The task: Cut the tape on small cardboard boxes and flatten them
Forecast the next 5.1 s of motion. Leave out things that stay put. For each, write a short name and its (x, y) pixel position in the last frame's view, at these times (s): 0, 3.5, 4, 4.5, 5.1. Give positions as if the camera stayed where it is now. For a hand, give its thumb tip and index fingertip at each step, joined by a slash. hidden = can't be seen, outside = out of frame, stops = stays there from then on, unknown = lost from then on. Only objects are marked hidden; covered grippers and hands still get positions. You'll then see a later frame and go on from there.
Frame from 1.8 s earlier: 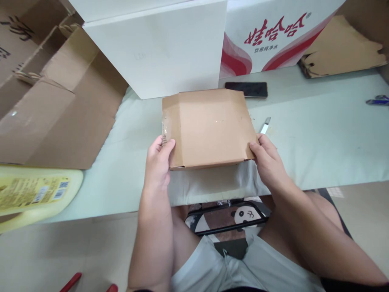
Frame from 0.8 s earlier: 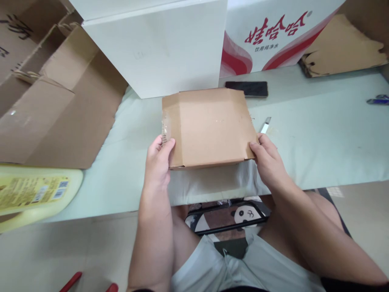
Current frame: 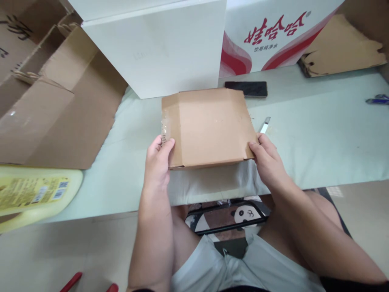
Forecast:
small brown cardboard box with torn flap: (208, 129) hidden (212, 157) (218, 141) (170, 93)

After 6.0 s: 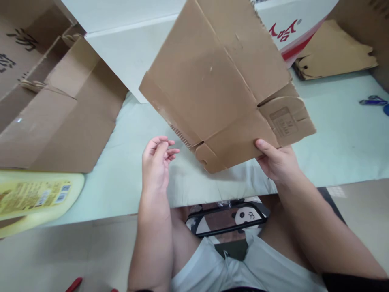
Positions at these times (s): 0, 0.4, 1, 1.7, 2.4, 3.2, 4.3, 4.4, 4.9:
small brown cardboard box with torn flap: (225, 89) (226, 94) (226, 99) (222, 123) (220, 135) (196, 94) (111, 68) (165, 72) (213, 100)
left hand: (170, 142)/(165, 141) (168, 144)/(164, 144) (168, 144)/(167, 144) (172, 145)/(172, 146) (160, 141)/(149, 135) (145, 135)/(150, 138) (129, 141)/(129, 133) (168, 145)/(159, 132) (226, 162)/(220, 157)
right hand: (256, 140)/(258, 119) (256, 140)/(259, 118) (254, 139)/(257, 119) (249, 141)/(246, 137) (259, 137)/(253, 134) (250, 145)/(247, 147) (252, 135)/(248, 137) (246, 144)/(240, 137) (243, 140)/(250, 135)

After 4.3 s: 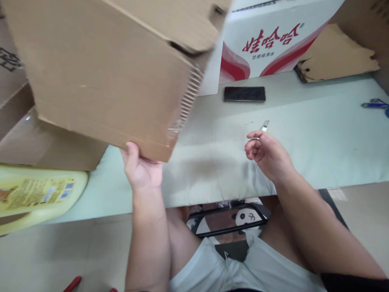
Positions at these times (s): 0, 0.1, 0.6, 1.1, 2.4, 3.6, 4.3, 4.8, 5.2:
small brown cardboard box with torn flap: (119, 69) (169, 73) (216, 101) (221, 121) (385, 12) hidden hidden hidden hidden
small brown cardboard box with taped bottom: (49, 142) (49, 142) (49, 142) (49, 142) (49, 142) (16, 148) (95, 169) (201, 142) (179, 117)
small open cardboard box with notched tabs: (93, 79) (93, 79) (93, 79) (93, 79) (93, 79) (56, 73) (80, 91) (121, 106) (121, 106)
left hand: (135, 140)/(134, 132) (172, 144)/(162, 132) (229, 162)/(222, 157) (186, 141)/(180, 138) (175, 138)/(180, 142) (73, 172)/(83, 178) unknown
right hand: (255, 136)/(250, 138) (248, 144)/(242, 138) (246, 141)/(252, 136) (261, 136)/(274, 127) (373, 73)/outside (91, 111)/(78, 109) (139, 117)/(137, 124) (227, 103)/(233, 105) (267, 123)/(272, 114)

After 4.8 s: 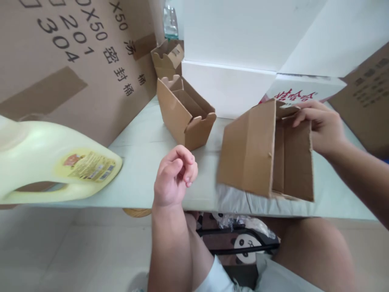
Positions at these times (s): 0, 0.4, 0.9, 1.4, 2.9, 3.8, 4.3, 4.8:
small brown cardboard box with taped bottom: (267, 150) (267, 131) (275, 133) (280, 158) (279, 135) (262, 141) (269, 148) (278, 152)
white utility knife: (281, 164) (281, 164) (295, 153) (331, 148) (326, 152) (266, 168) (327, 128) hidden
left hand: (187, 156)/(191, 168) (243, 156)/(232, 135) (263, 156)/(237, 146) (240, 153)/(239, 154) (230, 142)/(225, 141) (248, 152)/(239, 136) (259, 157)/(252, 146) (267, 162)/(262, 150)
right hand: (285, 128)/(291, 130) (295, 150)/(299, 144) (293, 164)/(288, 159) (320, 155)/(306, 156) (327, 156)/(306, 160) (281, 178)/(270, 177) (334, 141)/(334, 131) unknown

